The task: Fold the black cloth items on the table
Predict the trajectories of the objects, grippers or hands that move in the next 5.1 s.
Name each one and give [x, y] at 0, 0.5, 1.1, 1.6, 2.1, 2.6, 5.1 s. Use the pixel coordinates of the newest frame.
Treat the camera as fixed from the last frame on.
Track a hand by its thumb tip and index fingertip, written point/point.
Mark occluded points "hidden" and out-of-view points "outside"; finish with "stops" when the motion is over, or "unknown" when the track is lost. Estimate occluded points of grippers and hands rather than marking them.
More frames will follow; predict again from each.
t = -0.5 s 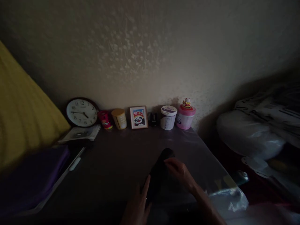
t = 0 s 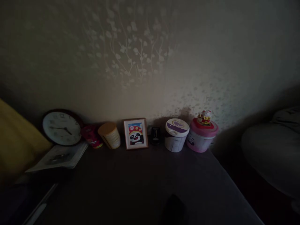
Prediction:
right hand: [163, 186]/[157, 184] outside outside outside outside outside outside

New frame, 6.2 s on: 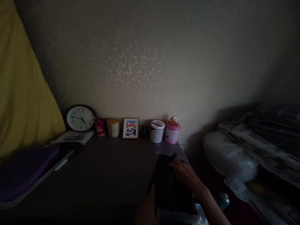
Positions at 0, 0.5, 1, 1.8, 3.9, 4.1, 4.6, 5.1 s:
black folding umbrella: [170, 185] [169, 182] [169, 182] [167, 181] [167, 182] [167, 182] [168, 179] [167, 182]
right hand: [177, 168]/[168, 166] [157, 164]/[153, 163] [155, 166]/[152, 166] [156, 171]/[152, 172] [156, 173]/[157, 166] [156, 172]/[155, 168] [155, 177]/[151, 178] [159, 166]/[156, 165]

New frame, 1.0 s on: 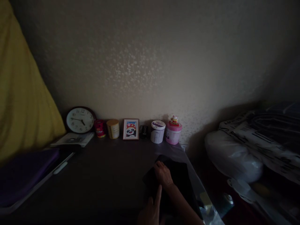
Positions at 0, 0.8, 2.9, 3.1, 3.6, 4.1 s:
left hand: [160, 220]/[159, 189] [158, 213]/[154, 190] unknown
right hand: [156, 168]/[153, 168] [156, 173]/[153, 175] [157, 175]/[157, 168] [157, 174]/[156, 171] [156, 180]/[152, 181] [160, 169]/[156, 167]

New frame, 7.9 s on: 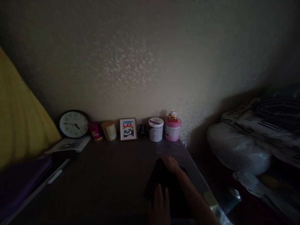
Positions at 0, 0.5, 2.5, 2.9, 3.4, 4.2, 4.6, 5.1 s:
black folding umbrella: [165, 184] [166, 184] [172, 185] [172, 186] [171, 186] [171, 184] [169, 184] [169, 183]
left hand: [162, 204]/[166, 189] [159, 204]/[163, 186] [154, 213]/[153, 184] [154, 211]/[154, 184] [155, 208]/[154, 184] [160, 213]/[160, 195] [160, 202]/[163, 187] [160, 203]/[164, 190]
right hand: [162, 157]/[159, 159] [167, 168]/[162, 164] unknown

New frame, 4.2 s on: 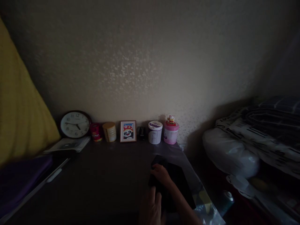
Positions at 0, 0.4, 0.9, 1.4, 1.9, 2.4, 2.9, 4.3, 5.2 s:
left hand: [159, 210]/[158, 194] [158, 201]/[161, 187] [158, 201]/[162, 189] [157, 203]/[161, 186] [157, 208]/[158, 186] [155, 217]/[159, 186] [152, 211]/[159, 187] [163, 205]/[163, 188] [153, 210]/[162, 187]
right hand: [151, 171]/[151, 168] [150, 173]/[149, 179] [156, 170]/[152, 171] [159, 160]/[156, 159] [183, 169]/[181, 167] [180, 178]/[179, 177] [167, 165]/[165, 162] [157, 177]/[153, 176] [165, 163]/[162, 159]

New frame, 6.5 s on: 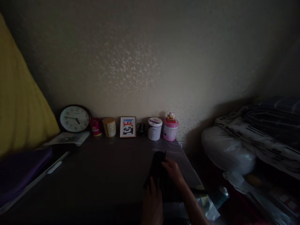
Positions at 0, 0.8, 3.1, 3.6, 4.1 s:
black folding umbrella: [162, 177] [162, 177] [176, 174] [164, 176] [165, 179]
left hand: [154, 202]/[158, 182] [154, 204]/[158, 181] [157, 189]/[153, 178] [152, 186]/[154, 193] [153, 200]/[151, 190]
right hand: [163, 162]/[162, 159] [154, 165]/[154, 161] unknown

